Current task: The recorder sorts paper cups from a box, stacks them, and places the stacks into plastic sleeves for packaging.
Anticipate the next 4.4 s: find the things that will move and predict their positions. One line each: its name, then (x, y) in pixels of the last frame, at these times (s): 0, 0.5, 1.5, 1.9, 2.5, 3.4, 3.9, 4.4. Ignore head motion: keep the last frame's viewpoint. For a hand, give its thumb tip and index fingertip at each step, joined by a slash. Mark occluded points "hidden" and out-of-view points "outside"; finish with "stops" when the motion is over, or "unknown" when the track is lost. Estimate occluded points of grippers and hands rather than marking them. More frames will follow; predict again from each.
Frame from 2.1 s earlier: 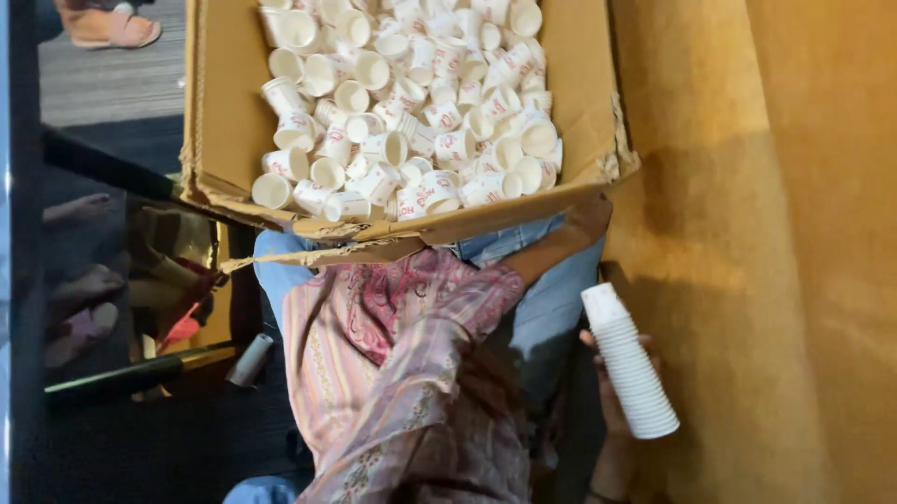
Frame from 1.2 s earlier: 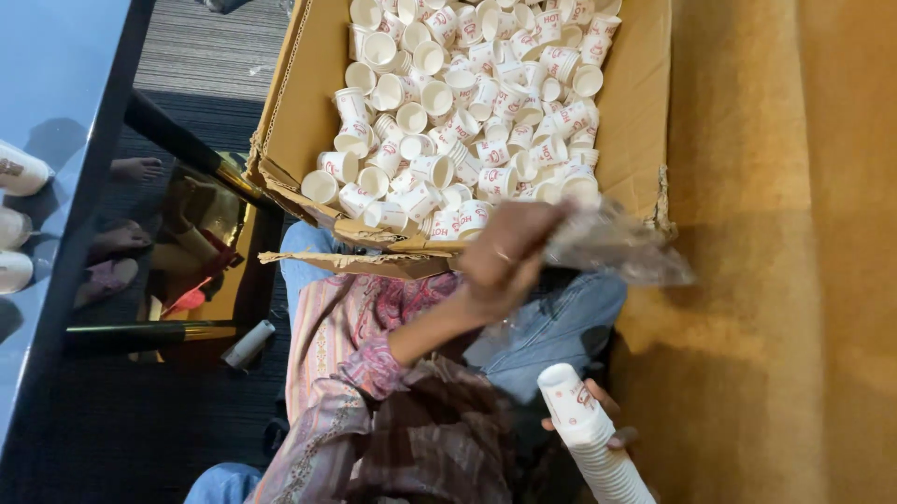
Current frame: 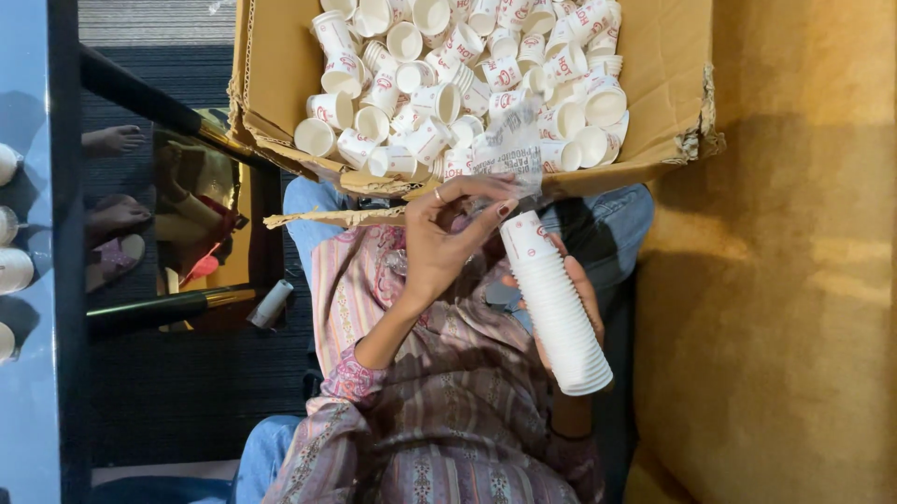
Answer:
stack of white paper cups: (555, 302) (539, 315) (561, 248) (558, 222) (560, 218) outside outside outside
clear printed plastic sleeve: (513, 147) (552, 170) (560, 238) (558, 226) (560, 218) outside outside outside
left hand: (505, 209)/(506, 196) (501, 223)/(499, 218) (555, 365)/(576, 356) (533, 327)/(546, 290) (532, 313)/(562, 277) (7, 349)/outside (42, 347)/(2, 434) (478, 272)/(459, 280)
right hand: (573, 267)/(545, 239) (551, 284)/(532, 240) (582, 310)/(621, 309) (573, 279)/(602, 284) (565, 303)/(585, 299) (571, 293)/(594, 325) (473, 302)/(470, 275) (486, 278)/(483, 269)

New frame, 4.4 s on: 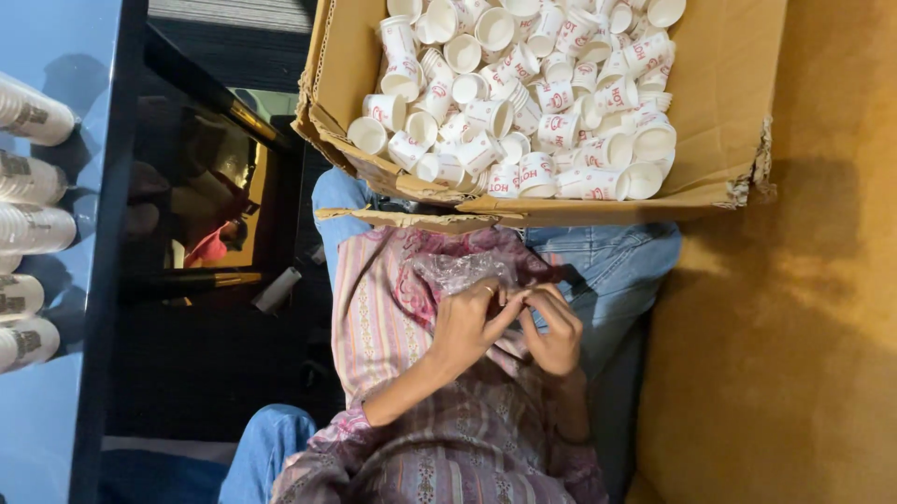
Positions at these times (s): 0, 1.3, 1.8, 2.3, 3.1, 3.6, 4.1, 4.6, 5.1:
clear printed plastic sleeve: (471, 273) (496, 239) (450, 171) (449, 169) (455, 169) (457, 176) (448, 157) (457, 103) (469, 103)
white paper cup with red print: hidden hidden hidden hidden hidden hidden hidden (628, 122) (600, 149)
left hand: (519, 297)/(498, 302) (528, 275)/(522, 264) (378, 129)/(379, 131) (384, 127)/(375, 122) (391, 132)/(380, 126) (399, 145)/(389, 143) (393, 128)/(388, 122) (480, 140)/(476, 124) (571, 187)/(580, 123)
right hand: (522, 303)/(521, 294) (545, 364)/(548, 352) (562, 375)/(565, 361) (624, 357)/(627, 346) (606, 304)/(611, 287) (631, 260)/(634, 244) (591, 139)/(612, 90) (608, 138)/(643, 100) (599, 154)/(612, 137)

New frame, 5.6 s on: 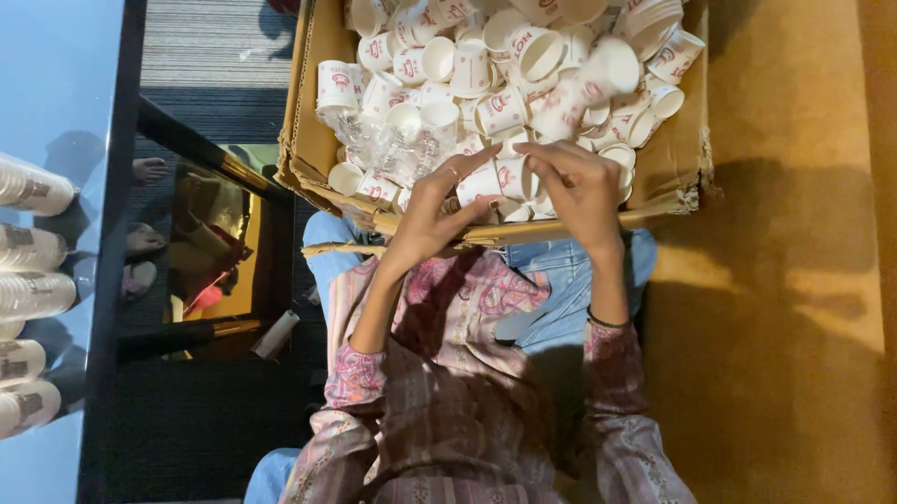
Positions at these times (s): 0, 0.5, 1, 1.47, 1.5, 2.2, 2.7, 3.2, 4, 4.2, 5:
stack of white paper cups: (484, 182) (482, 197) (483, 198) (484, 198) (483, 199) (484, 210) (491, 206) (487, 207) (476, 209) stops
white paper cup with red print: hidden hidden hidden hidden hidden hidden hidden hidden (569, 202) (592, 187) hidden
left hand: (489, 200)/(488, 144) (501, 208)/(495, 160) (505, 204)/(492, 171) (503, 202)/(487, 170) (502, 202)/(487, 170) (504, 224)/(509, 173) (504, 222)/(498, 179) (505, 223)/(506, 169) (504, 222)/(503, 187) (502, 224)/(504, 182) (497, 210)/(499, 174)
right hand: (537, 155)/(530, 137) (534, 166)/(546, 156) (561, 158)/(591, 110) (574, 170)/(580, 148) (574, 171)/(581, 148) (526, 225)/(526, 192) (531, 230)/(571, 200) (553, 212)/(564, 202) (555, 203)/(586, 179) (570, 208)/(596, 194) (544, 189)/(558, 144)

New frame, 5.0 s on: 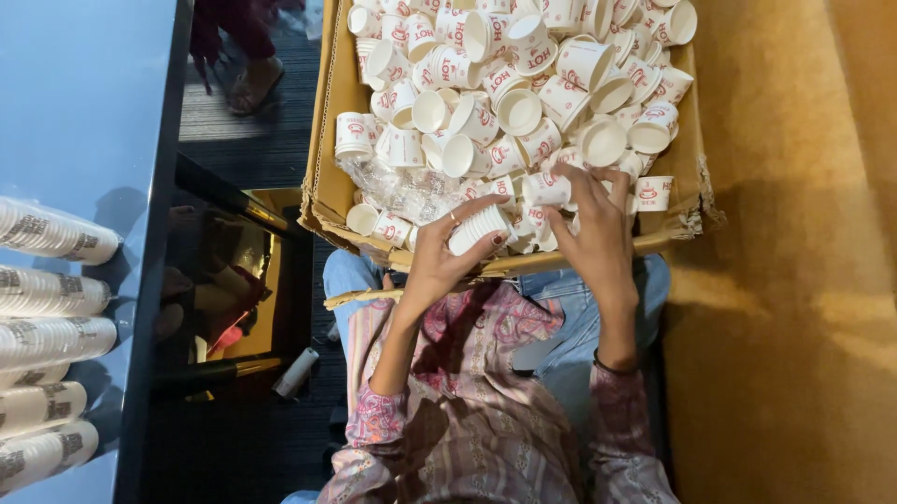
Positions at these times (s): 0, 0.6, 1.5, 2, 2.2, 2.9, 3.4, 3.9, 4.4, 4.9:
stack of white paper cups: (479, 231) (496, 232) (489, 234) (493, 239) (491, 231) (498, 237) (496, 246) stops
white paper cup with red print: hidden hidden hidden hidden hidden hidden (573, 236) (545, 223) hidden hidden
left hand: (499, 236)/(500, 201) (502, 238)/(506, 189) (496, 240)/(502, 194) (504, 255)/(504, 197) (506, 246)/(506, 197) (510, 253)/(508, 194) (506, 264)/(513, 210) (509, 270)/(510, 199) (507, 269)/(515, 213) (502, 273)/(509, 210)
right hand: (545, 213)/(556, 170) (535, 238)/(543, 197) (588, 192)/(615, 165) (543, 250)/(559, 204) (553, 223)/(573, 182) (610, 178)/(611, 164) (596, 204)/(607, 193) (571, 237)/(575, 225) (619, 157)/(633, 139) (558, 236)/(553, 217)

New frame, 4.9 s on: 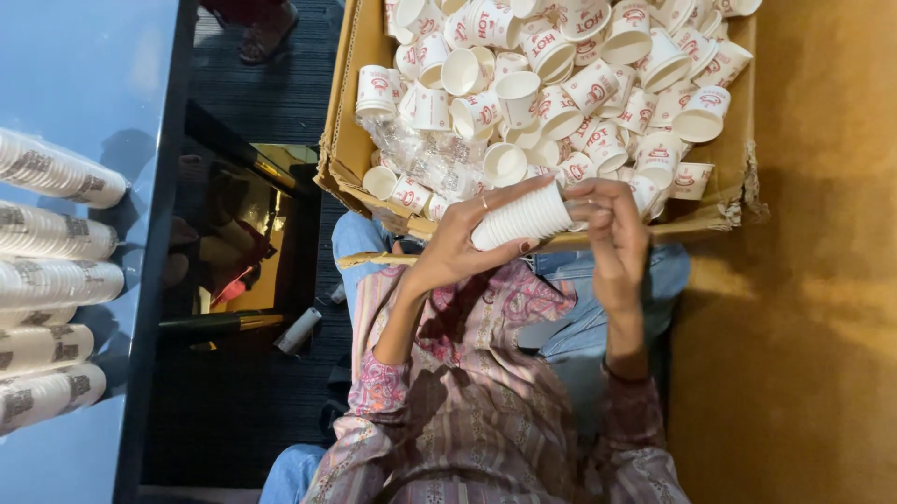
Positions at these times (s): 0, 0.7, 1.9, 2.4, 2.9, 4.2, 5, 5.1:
stack of white paper cups: (520, 217) (515, 211) (577, 278) (571, 283) (557, 302) (567, 289) (560, 292) (559, 296)
left hand: (525, 244)/(538, 176) (519, 234)/(525, 172) (530, 236)/(539, 207) (547, 171)/(550, 118) (553, 285)/(564, 277) (547, 149)/(545, 94) (557, 178)/(537, 109) (492, 95)/(466, 47)
right hand: (589, 207)/(584, 187) (630, 167)/(646, 115) (551, 298)/(584, 266) (541, 305)/(580, 275) (531, 310)/(575, 273) (538, 313)/(581, 280) (535, 322)/(570, 287) (534, 321)/(572, 286)

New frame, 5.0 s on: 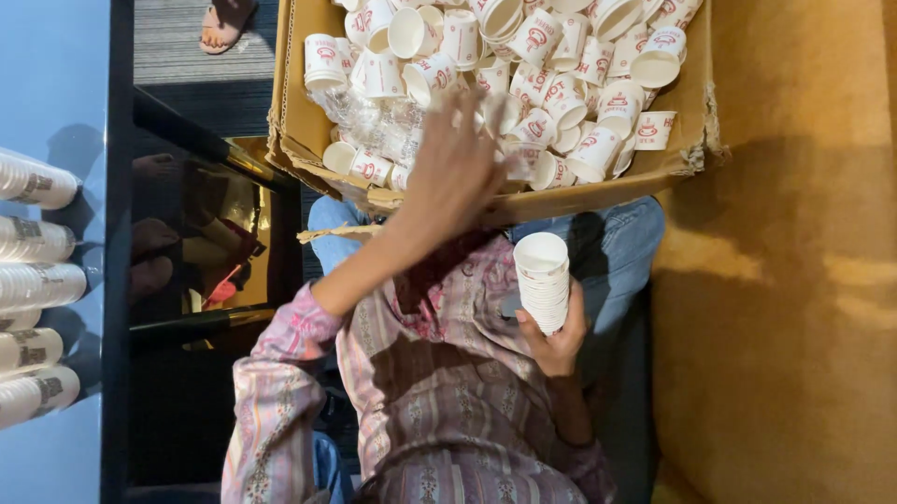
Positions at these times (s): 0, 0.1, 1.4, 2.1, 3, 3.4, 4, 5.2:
clear printed plastic sleeve: (369, 122) (369, 122) (369, 122) (369, 122) (369, 122) (369, 122) (369, 122) (468, 197)
stack of white paper cups: (542, 280) (541, 284) (536, 280) (548, 277) (539, 278) (567, 272) (564, 265) (618, 350)
left hand: (525, 164)/(499, 97) (459, 89)/(428, 42) (441, 88)/(421, 66) (531, 181)/(568, 156) (558, 186)/(562, 170) unknown
right hand: (519, 311)/(552, 275) (518, 311)/(554, 274) (514, 305)/(550, 269) (521, 303)/(554, 270) (513, 302)/(550, 268) (592, 294)/(545, 259) (606, 276)/(539, 257) (555, 338)/(617, 294)

